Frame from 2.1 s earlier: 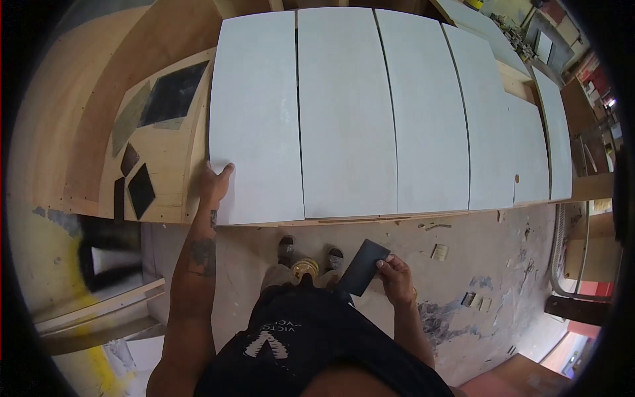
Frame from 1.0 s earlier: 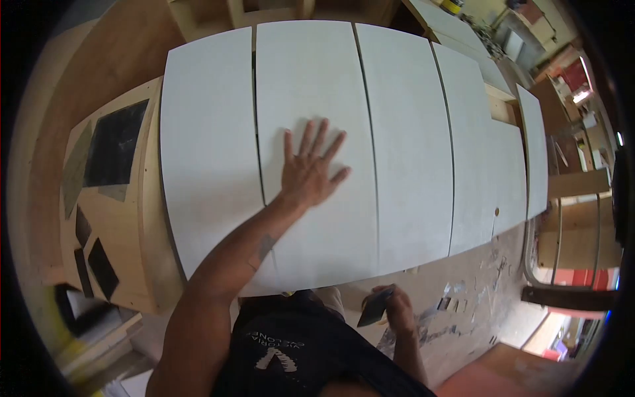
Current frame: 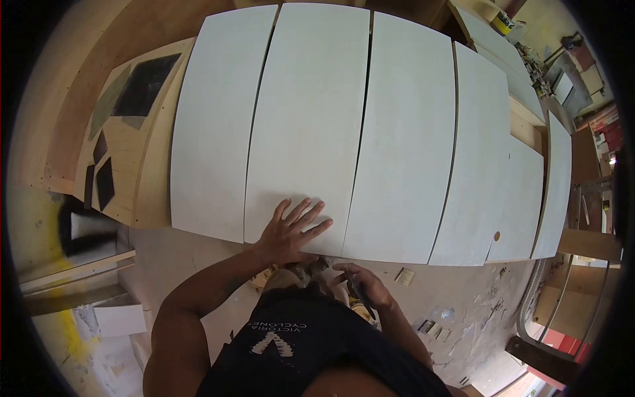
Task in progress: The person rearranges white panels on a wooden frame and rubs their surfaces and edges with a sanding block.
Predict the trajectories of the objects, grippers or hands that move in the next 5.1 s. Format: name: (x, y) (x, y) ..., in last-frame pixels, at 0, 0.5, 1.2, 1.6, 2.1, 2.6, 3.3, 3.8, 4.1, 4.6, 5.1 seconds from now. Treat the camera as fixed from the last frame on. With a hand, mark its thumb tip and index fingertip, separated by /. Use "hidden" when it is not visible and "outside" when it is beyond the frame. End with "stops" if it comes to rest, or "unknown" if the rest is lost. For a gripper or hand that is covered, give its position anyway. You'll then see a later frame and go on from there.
black folded sandpaper: (357, 291) (335, 310) (330, 289) (311, 362) (286, 215) (319, 226) (360, 233) (383, 276) (385, 266) (309, 128) (313, 18)
white panel with two hinge holes: (308, 121) (308, 121) (307, 117) (297, 127) (243, 115) (268, 139) (308, 134) (304, 136) (310, 122) stops
left hand: (320, 261)/(329, 223) (317, 249)/(326, 236) (290, 242)/(298, 207) (301, 287)/(261, 253) (212, 294)/(197, 269) (208, 280)/(207, 256) (270, 249)/(275, 250) (257, 247)/(268, 257) (283, 261)/(282, 267) (313, 229)/(306, 192) (307, 229)/(304, 194)
right hand: (353, 275)/(335, 269) (336, 274)/(324, 266) (344, 254)/(336, 250) (314, 339)/(314, 294) (277, 165)/(263, 175) (315, 186)/(312, 199) (336, 200)/(362, 191) (386, 229)/(360, 256) (391, 245)/(377, 236) (287, 143)/(282, 113) (282, 26)/(298, 4)

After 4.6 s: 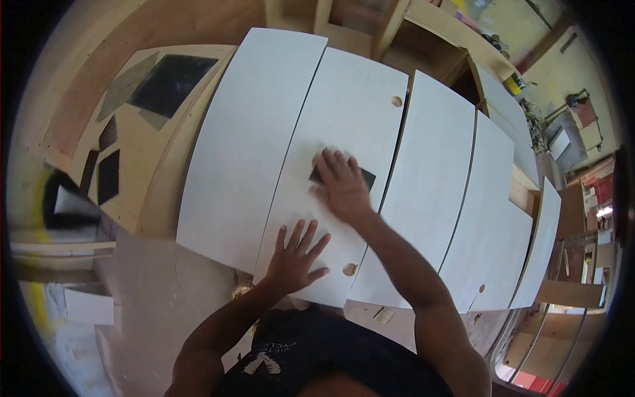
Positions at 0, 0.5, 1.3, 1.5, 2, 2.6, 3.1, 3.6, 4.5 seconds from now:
black folded sandpaper: (342, 178) (361, 63) (318, 175) (347, 109) (366, 69) (363, 67) (320, 177) (382, 108) (354, 213)
white panel with two hinge holes: (248, 141) (248, 141) (248, 141) (248, 141) (253, 154) (248, 152) (241, 137) stops
left hand: (327, 271)/(327, 237) (323, 271)/(326, 239) (318, 275)/(324, 249) (307, 275)/(313, 254) (211, 253)/(219, 268) (203, 253)/(202, 263) (303, 267)/(307, 243) (304, 266)/(308, 239) (292, 260)/(295, 233)
right hand: (318, 187)/(319, 157) (330, 63)/(349, 44) (285, 198)/(298, 159) (318, 121)/(329, 94) (337, 64)/(354, 47) (337, 64)/(351, 46) (286, 198)/(295, 165) (352, 105)/(375, 88) (319, 217)/(342, 191)

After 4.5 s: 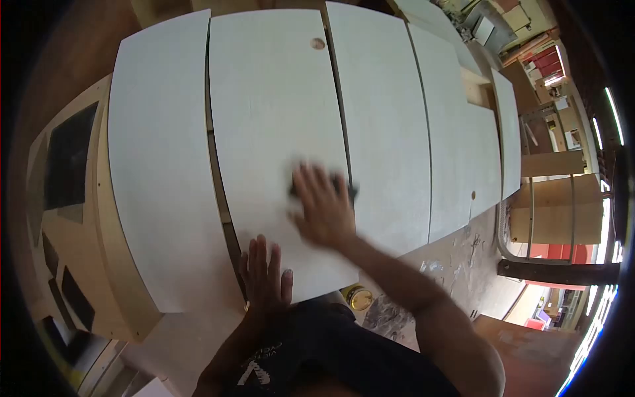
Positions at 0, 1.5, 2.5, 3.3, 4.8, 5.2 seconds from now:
black folded sandpaper: (323, 189) (310, 289) (290, 289) (317, 283) (265, 17) (259, 151)
right hand: (289, 212)/(299, 172) (299, 325)/(282, 301) (283, 311)/(267, 295) (311, 310)/(293, 295) (234, 29)/(245, 3) (250, 191)/(223, 149)

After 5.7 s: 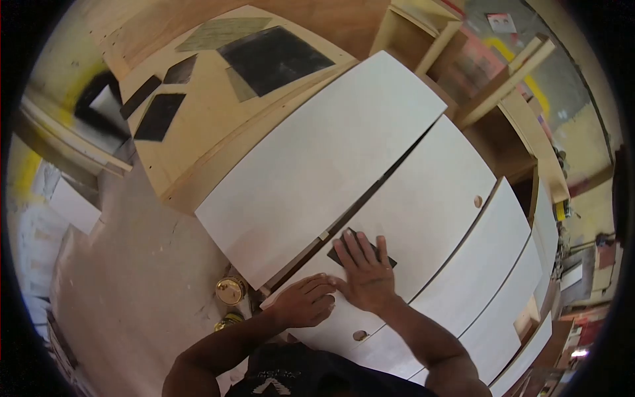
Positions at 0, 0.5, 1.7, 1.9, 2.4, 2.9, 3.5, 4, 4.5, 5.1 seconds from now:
black folded sandpaper: (361, 255) (387, 235) (467, 141) (468, 142) (486, 171) (362, 300) (444, 244) (456, 252) (393, 243) (363, 296)
left hand: (330, 306)/(331, 299) (331, 308)/(330, 294) (334, 326)/(336, 287) (336, 329)/(337, 285) (339, 321)/(339, 282) (335, 319)/(343, 280) (410, 309)/(410, 286) (419, 280)/(406, 286) (301, 309)/(304, 287) (284, 323)/(288, 297)
right hand: (329, 279)/(338, 241) (354, 247)/(370, 214) (456, 142)/(475, 128) (451, 148)/(466, 129) (466, 163)/(487, 154) (336, 306)/(363, 284) (450, 231)/(455, 212) (445, 246)/(488, 227) (356, 252)/(382, 223) (327, 300)/(368, 281)

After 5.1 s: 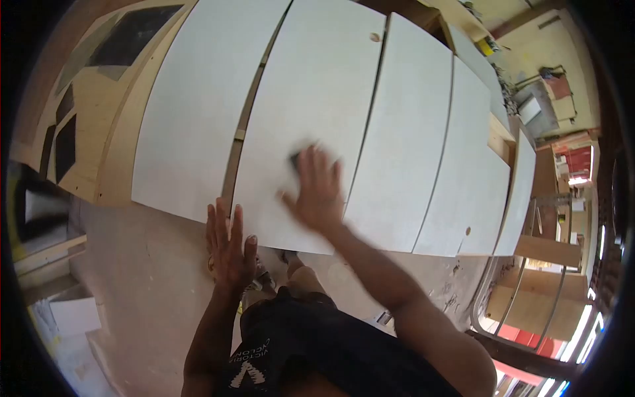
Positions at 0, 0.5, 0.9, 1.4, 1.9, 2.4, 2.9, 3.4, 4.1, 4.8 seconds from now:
black folded sandpaper: (311, 169) (290, 188) (307, 259) (371, 238) (379, 170) (400, 154) (423, 154) (425, 155) (377, 147) (365, 163)
white panel with two hinge holes: (200, 99) (200, 99) (200, 99) (200, 99) (200, 99) (200, 78) (155, 49) (130, 58) (191, 112) (202, 101)
left hand: (251, 236)/(237, 206) (243, 230)/(230, 197) (239, 243)/(227, 212) (314, 204)/(308, 171) (223, 225)/(190, 198) (207, 210)/(183, 182) (117, 167)/(100, 170) (61, 169)/(57, 174) (121, 196)/(124, 201) (145, 217)/(129, 213)
right hand: (281, 194)/(306, 151) (262, 211)/(281, 171) (314, 275)/(299, 252) (376, 262)/(372, 229) (380, 194)/(379, 152) (401, 177)/(404, 134) (423, 179)/(429, 136) (421, 186)/(429, 140) (379, 181)/(380, 123) (370, 194)/(364, 141)

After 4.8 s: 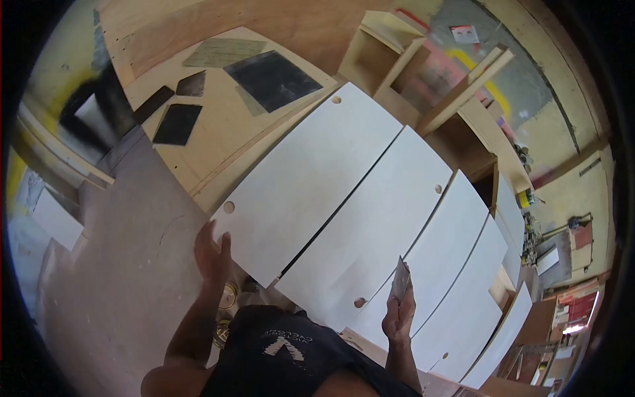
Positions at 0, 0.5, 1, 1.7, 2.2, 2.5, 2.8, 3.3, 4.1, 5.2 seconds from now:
black folded sandpaper: (400, 281) (306, 191) (372, 112) (264, 191) (331, 119) (354, 92) (368, 96) (391, 112) (366, 152) (273, 218)
left hand: (223, 234)/(210, 221) (226, 232)/(213, 230) (226, 229)/(221, 229) (226, 231)/(219, 232) (224, 230)/(215, 233) (223, 227)/(216, 231) (218, 237)/(207, 238) (221, 232)/(213, 232) stops
right hand: (394, 300)/(405, 268) (315, 213)/(304, 178) (354, 120)/(371, 108) (249, 217)/(253, 187) (312, 134)/(331, 113) (338, 98)/(353, 85) (351, 99)/(372, 89) (374, 112)/(396, 105) (339, 161)/(374, 146) (261, 244)/(262, 210)

